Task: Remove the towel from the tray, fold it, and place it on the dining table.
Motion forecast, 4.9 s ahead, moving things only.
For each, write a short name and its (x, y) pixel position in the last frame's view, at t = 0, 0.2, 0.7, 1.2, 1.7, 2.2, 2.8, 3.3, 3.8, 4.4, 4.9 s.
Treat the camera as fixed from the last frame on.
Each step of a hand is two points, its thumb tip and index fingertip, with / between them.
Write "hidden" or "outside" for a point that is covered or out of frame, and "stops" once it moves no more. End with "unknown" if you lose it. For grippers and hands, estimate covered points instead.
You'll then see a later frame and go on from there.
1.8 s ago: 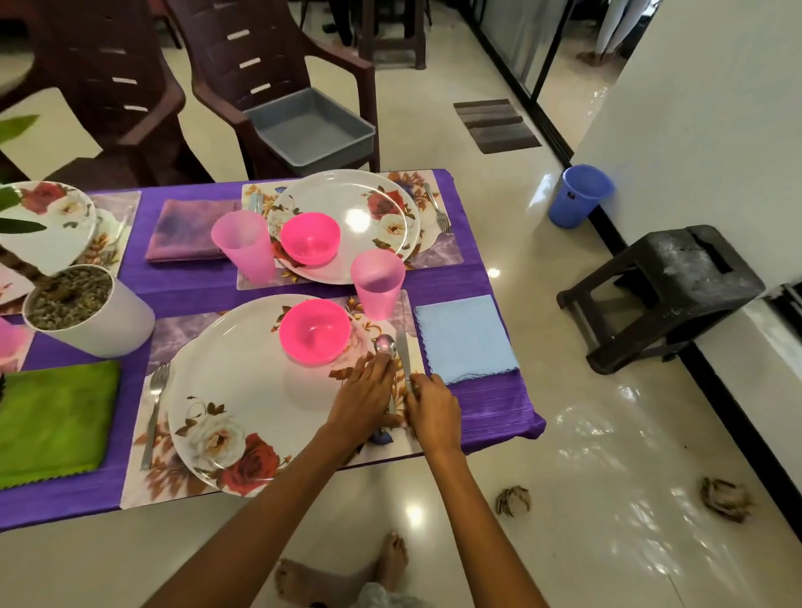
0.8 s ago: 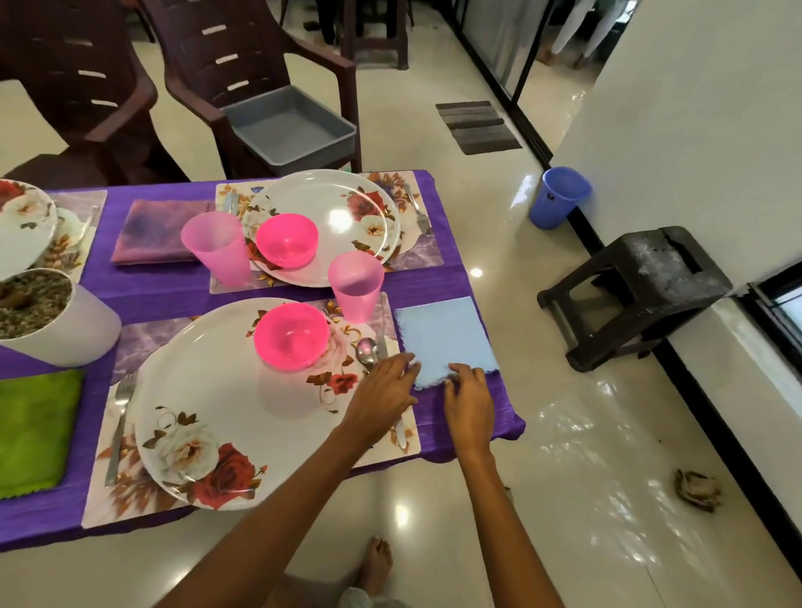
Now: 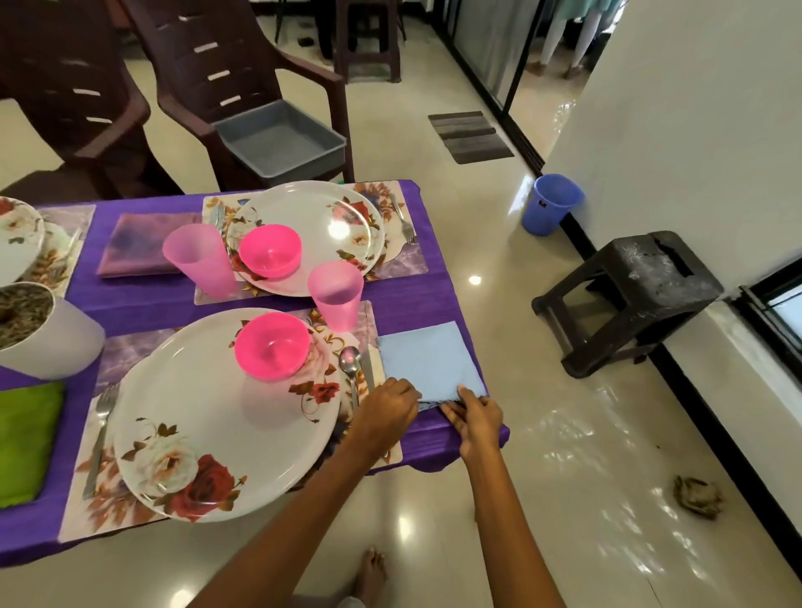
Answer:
left hand: (413, 422)/(415, 406) (415, 427)/(414, 408) (366, 355)/(360, 327) (309, 289)/(303, 271) (310, 299)/(306, 282) (270, 389)/(275, 364) (292, 432)/(310, 404) (380, 392)/(383, 366) (401, 380)/(395, 357) (398, 382)/(390, 358) (395, 402)/(401, 381)
right hand: (457, 388)/(461, 391) (468, 381)/(466, 390) (451, 376)/(472, 363) (324, 325)/(351, 284) (331, 337)/(360, 294) (301, 395)/(306, 391) (364, 388)/(367, 379) (469, 366)/(475, 358) (472, 350)/(478, 356) (469, 353)/(479, 358) (463, 358)/(466, 343)

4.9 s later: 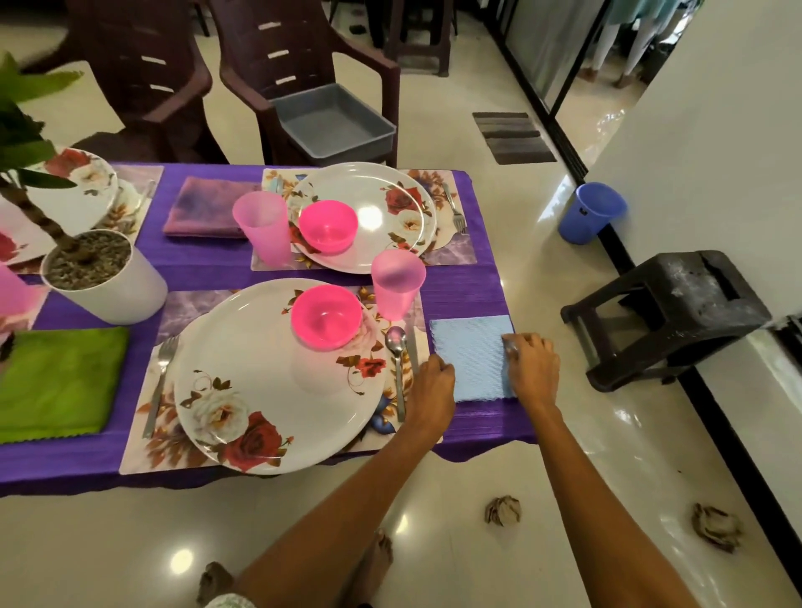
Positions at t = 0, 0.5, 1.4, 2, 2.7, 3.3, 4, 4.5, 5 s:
left hand: (438, 385)/(445, 365) (237, 373)/(245, 360) outside outside outside outside outside outside outside
right hand: (507, 351)/(511, 336) (256, 367)/(248, 349) outside outside outside outside outside outside outside

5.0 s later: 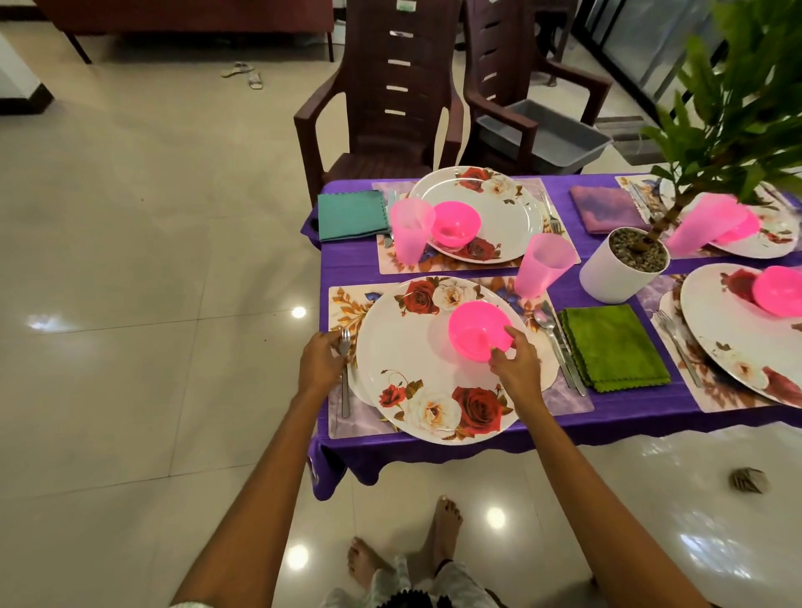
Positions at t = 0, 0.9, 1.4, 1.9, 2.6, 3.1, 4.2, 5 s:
pink plastic cup: (545, 265) (545, 265) (545, 265) (542, 260) (526, 267) stops
pink bowl: (480, 330) (482, 327) (482, 308) stops
table knife: (565, 350) (565, 350) (565, 350) (565, 350) (564, 332) (564, 320) (557, 332) (562, 338)
left hand: (351, 350)/(341, 333) (457, 319)/(453, 306) (452, 306)/(451, 288) (514, 261)/(511, 234) (517, 264)/(500, 238) (542, 380)/(546, 354) (544, 381)/(539, 330) (564, 375)/(550, 325)
right hand: (488, 343)/(502, 326) (504, 337)/(507, 318) (500, 315)/(507, 304) (525, 273)/(556, 254) (509, 296)/(537, 265) (553, 355)/(543, 350) (565, 363)/(554, 350) (582, 352)/(579, 339)

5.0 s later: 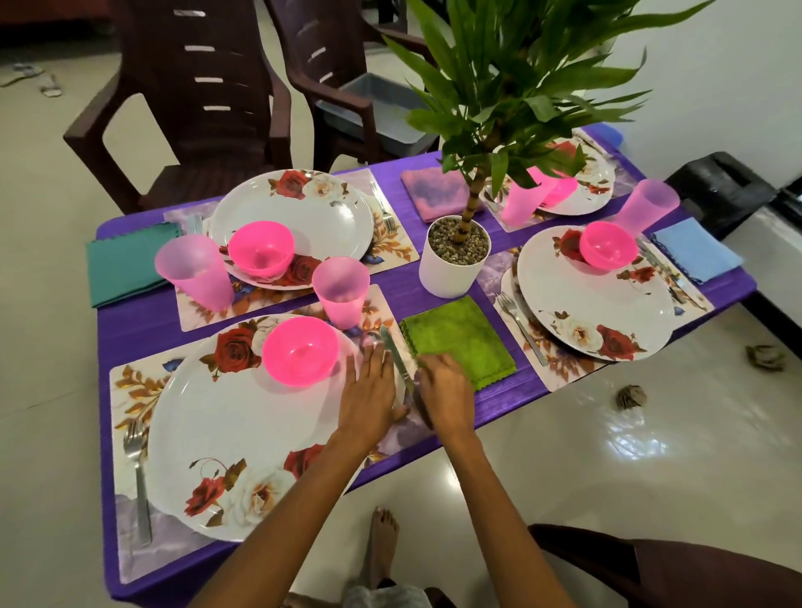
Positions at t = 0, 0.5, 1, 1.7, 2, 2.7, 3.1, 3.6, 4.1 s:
table knife: (397, 360) (411, 385) stops
left hand: (411, 397)/(387, 344) (421, 315)/(411, 313) (431, 327)/(422, 326) (428, 323)/(417, 304) (412, 334)/(413, 314) (432, 322)/(429, 300) (440, 352)/(434, 321) (175, 403)/(191, 371) outside/(9, 368)
right hand: (424, 367)/(421, 351) (493, 351)/(505, 363) (505, 353)/(519, 357) (498, 354)/(522, 349) (502, 353)/(515, 344) (507, 345)/(524, 333) (468, 359)/(477, 348) (201, 400)/(211, 380) (12, 393)/(44, 370)

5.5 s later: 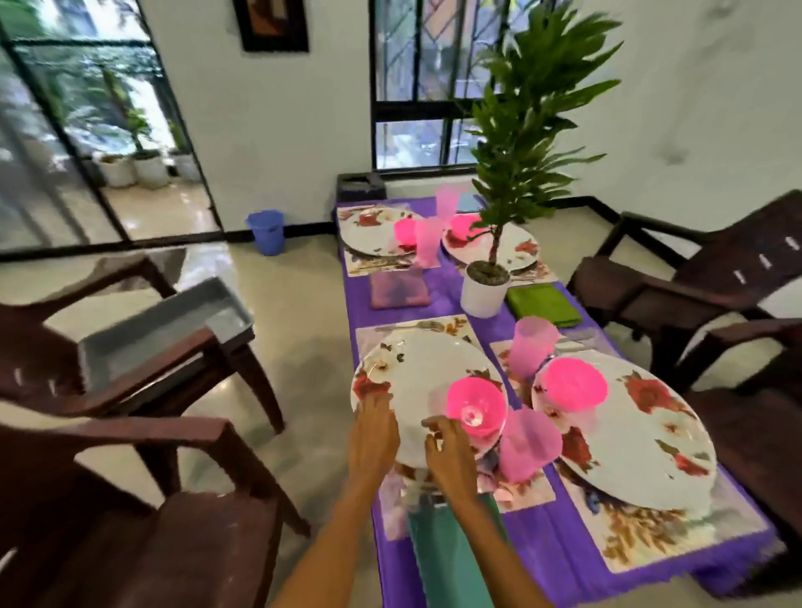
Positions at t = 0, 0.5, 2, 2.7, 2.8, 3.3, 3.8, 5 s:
white floral plate: (426, 391) (426, 391) (426, 391) (426, 391) (426, 391) (417, 386) (416, 379) (416, 373)
left hand: (391, 412)/(386, 397) (377, 325)/(383, 322) (395, 313)/(392, 314) (394, 326)/(399, 325) (392, 320)/(396, 318) (369, 342)/(374, 341) (373, 331)/(377, 331) (455, 369)/(456, 356)
right hand: (428, 436)/(421, 424) (415, 356)/(413, 345) (405, 334)/(419, 335) (423, 373)/(422, 365) (427, 379)/(425, 372) (448, 440)/(466, 437) (459, 430)/(471, 427) (474, 444)/(482, 444)

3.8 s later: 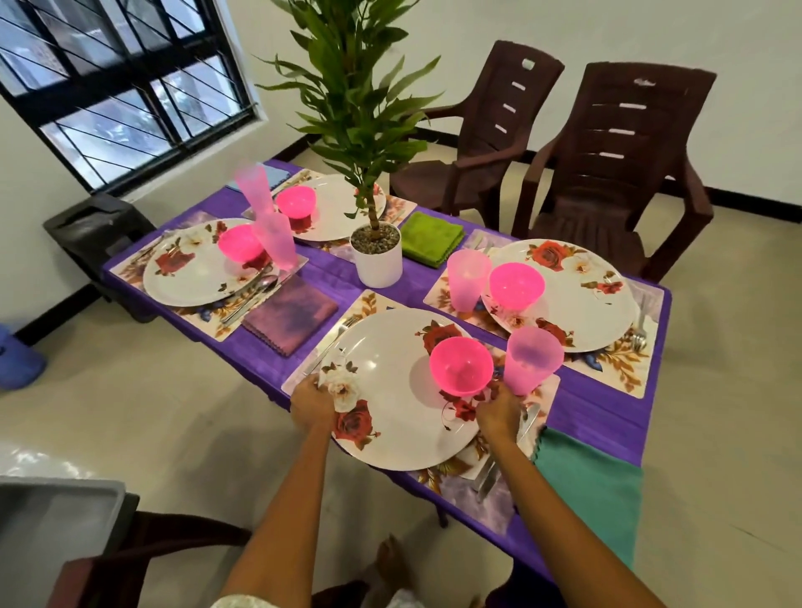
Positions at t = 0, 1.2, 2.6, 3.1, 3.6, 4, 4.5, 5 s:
teal towel: (591, 489) (591, 489) (591, 489) (591, 489) (591, 489) (573, 494) (586, 488) (589, 479)
left hand: (321, 382)/(320, 377) (434, 352)/(421, 339) unknown
right hand: (480, 399)/(483, 387) (509, 401)/(514, 396) (514, 437)/(522, 419) (512, 436)/(526, 408) (546, 434)/(545, 422) (571, 439)/(574, 434) (582, 431)/(587, 435) (583, 424)/(589, 430)

